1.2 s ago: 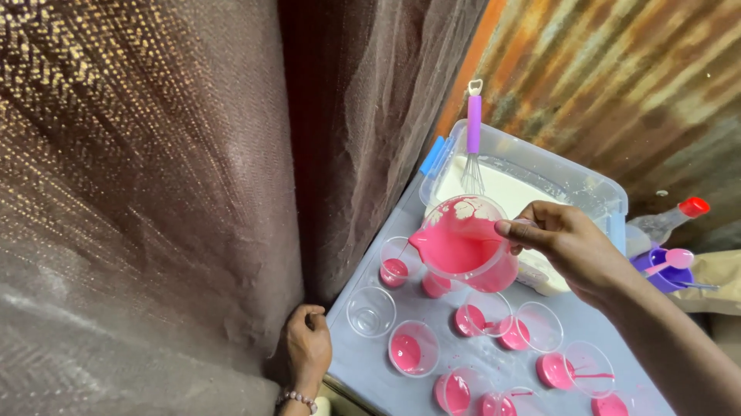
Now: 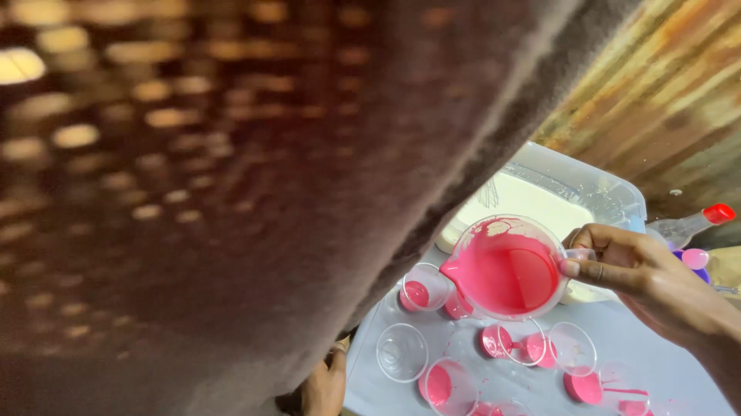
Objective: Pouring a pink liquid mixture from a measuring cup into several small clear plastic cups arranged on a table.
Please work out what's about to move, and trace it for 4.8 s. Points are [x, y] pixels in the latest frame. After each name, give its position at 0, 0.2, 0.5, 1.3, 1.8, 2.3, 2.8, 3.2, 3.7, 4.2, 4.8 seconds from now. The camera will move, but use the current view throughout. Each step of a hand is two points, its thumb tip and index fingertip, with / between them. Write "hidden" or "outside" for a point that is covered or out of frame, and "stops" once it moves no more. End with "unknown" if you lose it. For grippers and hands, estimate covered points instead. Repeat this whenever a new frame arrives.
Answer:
clear plastic measuring cup with handle: [508, 268] [511, 269] [501, 292] [436, 335] [444, 339] [449, 338] [444, 343] [444, 339] [443, 345] [436, 342] [447, 358]
left hand: [332, 344]/[325, 337] [339, 348]/[342, 341] [367, 382]/[362, 330] [395, 389]/[372, 327] [397, 385]/[377, 330] [405, 382]/[387, 331] [404, 382]/[385, 331] [403, 384]/[381, 330] [402, 382]/[384, 333] [401, 379]/[385, 338] [363, 381]/[364, 326]
right hand: [563, 265]/[579, 270] [568, 266]/[587, 271] [553, 282]/[572, 289] [442, 360]/[467, 350] [444, 386]/[477, 370] [456, 401]/[481, 388] [449, 404]/[476, 392] [447, 404]/[483, 396] [453, 407]/[481, 403] [451, 403]/[474, 405] [473, 366]/[488, 359]

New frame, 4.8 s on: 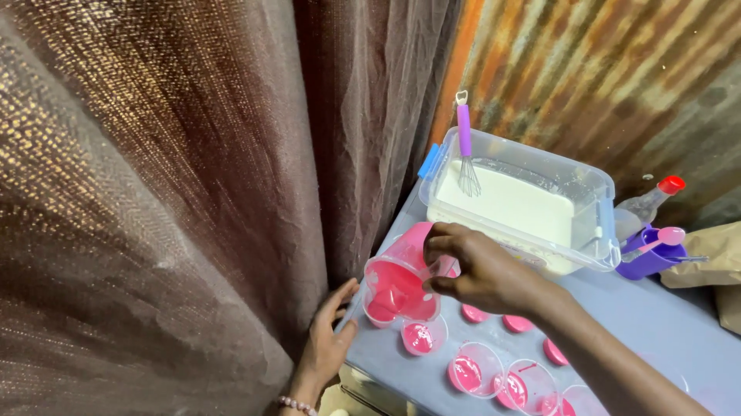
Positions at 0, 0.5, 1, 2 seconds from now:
clear plastic measuring cup with handle: [405, 277] [419, 270] [418, 263] [416, 254]
left hand: [352, 323]/[355, 279] [343, 278]/[349, 256] [350, 257]/[354, 231] [411, 216]/[422, 213]
right hand: [427, 283]/[437, 277] [442, 252]/[440, 240] [441, 237]/[434, 226] [429, 227]/[419, 209]

